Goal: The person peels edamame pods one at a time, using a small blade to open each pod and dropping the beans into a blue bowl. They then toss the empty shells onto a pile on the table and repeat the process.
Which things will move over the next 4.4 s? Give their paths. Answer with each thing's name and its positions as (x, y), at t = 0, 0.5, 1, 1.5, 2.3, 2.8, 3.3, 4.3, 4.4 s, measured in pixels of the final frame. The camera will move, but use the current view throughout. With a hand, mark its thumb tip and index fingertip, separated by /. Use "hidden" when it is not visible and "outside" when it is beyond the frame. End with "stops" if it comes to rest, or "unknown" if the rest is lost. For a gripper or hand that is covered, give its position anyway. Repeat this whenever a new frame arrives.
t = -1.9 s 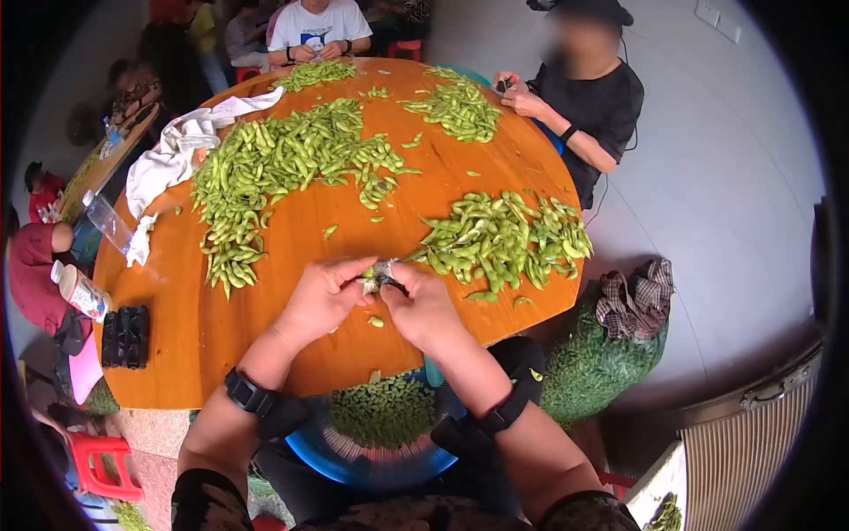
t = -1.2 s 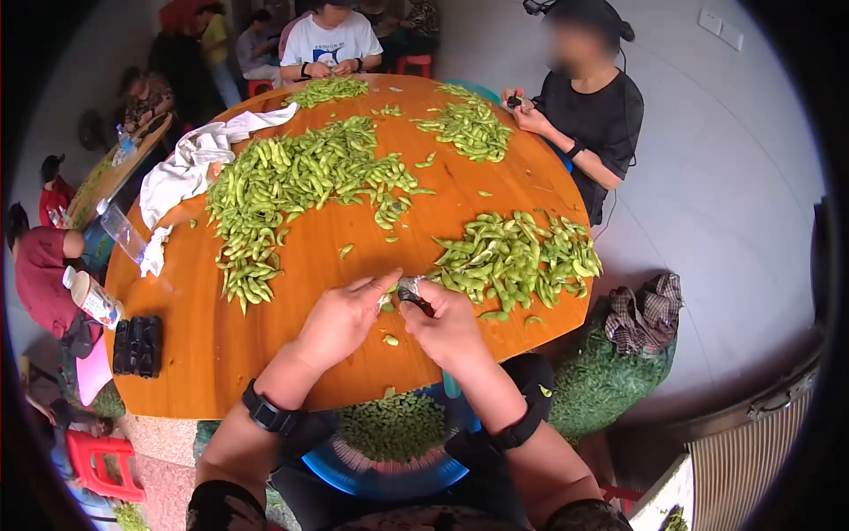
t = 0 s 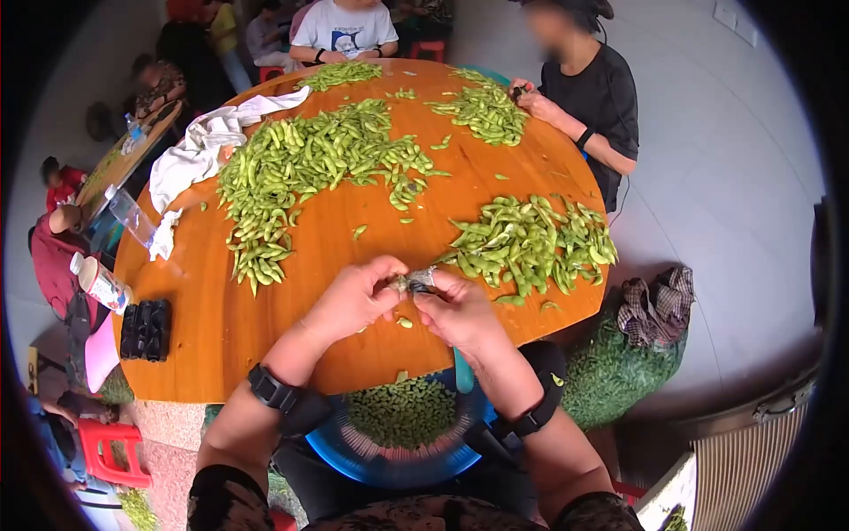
small knife with teal handle: (448, 335) (445, 330) (496, 309) (469, 317) (447, 325) (446, 322) (448, 317) (513, 299) (518, 302)
green edamame pod: (358, 231) (358, 231) (358, 231) (376, 238) (408, 270) (410, 267) (407, 262) hidden hidden
left hand: (398, 294)/(405, 283) (387, 286)/(394, 274) (406, 317)/(408, 311) (374, 243)/(379, 232) (398, 271)/(410, 260) (406, 272)/(407, 266) (391, 259)/(398, 256) (386, 299)/(398, 285) (327, 277)/(335, 263)
right hand: (416, 299)/(408, 293) (415, 302)/(409, 287) (476, 286)/(475, 283) (447, 286)/(441, 284) (427, 283)/(421, 279) (422, 282)/(417, 274) (420, 280)/(416, 272) (497, 262)/(497, 265) (507, 263)/(506, 266)

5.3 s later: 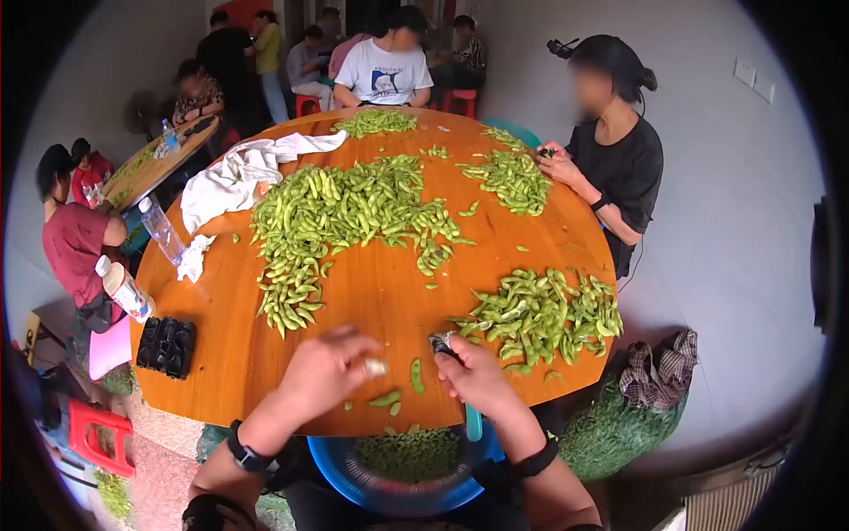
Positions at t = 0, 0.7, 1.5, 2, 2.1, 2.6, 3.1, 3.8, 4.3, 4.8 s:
small knife with teal handle: (460, 386) (464, 401) (473, 391) (455, 385) (454, 387) (458, 379) (455, 381) (454, 388) (488, 383) (510, 370)
green edamame pod: (417, 376) (417, 376) (437, 339) (431, 340) (430, 341) (432, 330) (429, 332) (425, 338) (454, 339) hidden
left hand: (369, 360)/(371, 348) (396, 402)/(401, 383) (416, 352)/(449, 320) (418, 351)/(435, 321) (419, 350)/(435, 322) (428, 334)/(431, 319) (414, 331)/(431, 326) (415, 333)/(426, 333) (413, 351)/(430, 338) (299, 293)/(301, 286)
right hand: (437, 357)/(437, 357) (439, 384)/(445, 376) (452, 360)/(447, 365) (438, 350)/(432, 344) (439, 351)/(433, 344) (440, 347)/(432, 339) (440, 349)/(431, 342) (437, 352)/(429, 345) (478, 347)/(477, 328) (499, 353)/(499, 350)

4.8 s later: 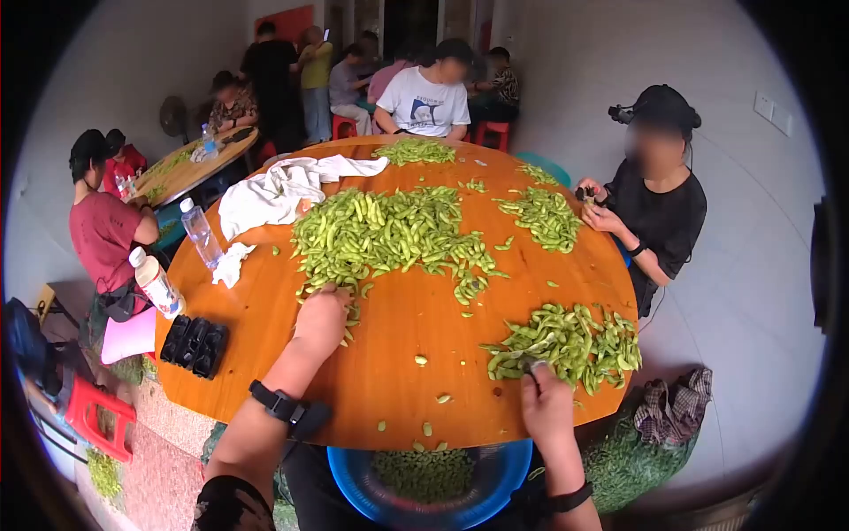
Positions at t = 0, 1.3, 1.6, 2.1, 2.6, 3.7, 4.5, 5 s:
small knife with teal handle: (537, 396) (486, 405) (486, 409) (481, 405) (479, 409) (497, 400) (477, 409) (476, 406)
green edamame pod: hidden hidden hidden hidden hidden (357, 332) (447, 361) (443, 355)
left hand: (340, 310)/(342, 303) (450, 368)/(464, 347) (450, 368)/(468, 349) (446, 365)/(461, 340) (454, 367)/(457, 349) (351, 341)/(354, 335) (439, 370)/(452, 357) (431, 354)/(444, 347)
right hand: (529, 379)/(529, 376) (469, 374)/(465, 377) (470, 379)/(460, 375) (468, 367)/(465, 367) (461, 375)/(456, 367) (480, 384)/(478, 378) (458, 373)/(450, 367) (460, 370)/(452, 365)

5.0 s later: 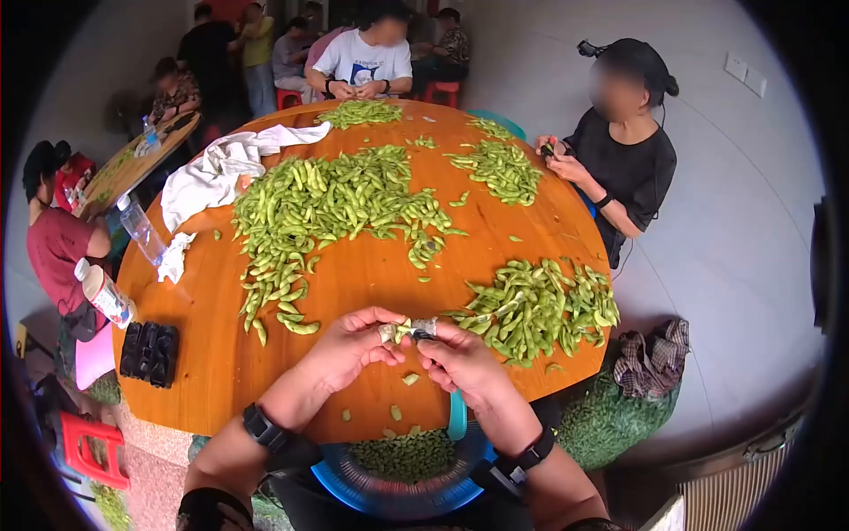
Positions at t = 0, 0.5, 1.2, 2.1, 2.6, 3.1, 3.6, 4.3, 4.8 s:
small knife with teal handle: (446, 384) (444, 383) (462, 381) (447, 394) (463, 390) (454, 394) (451, 380) (442, 378) (442, 379)
green edamame pod: (402, 329) (400, 335) (427, 327) hidden hidden hidden hidden hidden hidden
green edamame pod: (302, 328) (302, 328) (302, 328) (380, 331) (417, 337) (412, 334) (406, 327) (396, 327) (399, 323)
left hand: (388, 330)/(401, 320) (393, 341)/(405, 329) (390, 363)/(405, 354) (362, 345)/(378, 329) (407, 356)/(426, 322) (401, 347)/(418, 324) (398, 332)/(412, 323) (385, 331)/(402, 334) (382, 331)/(400, 331)
right hand: (423, 344)/(413, 340) (414, 350)/(403, 339) (442, 339)/(437, 327) (420, 362)/(412, 361) (435, 350)/(433, 356) (431, 345)/(426, 342) (422, 343)/(413, 338) (416, 343)/(405, 337) (415, 340)/(407, 333)

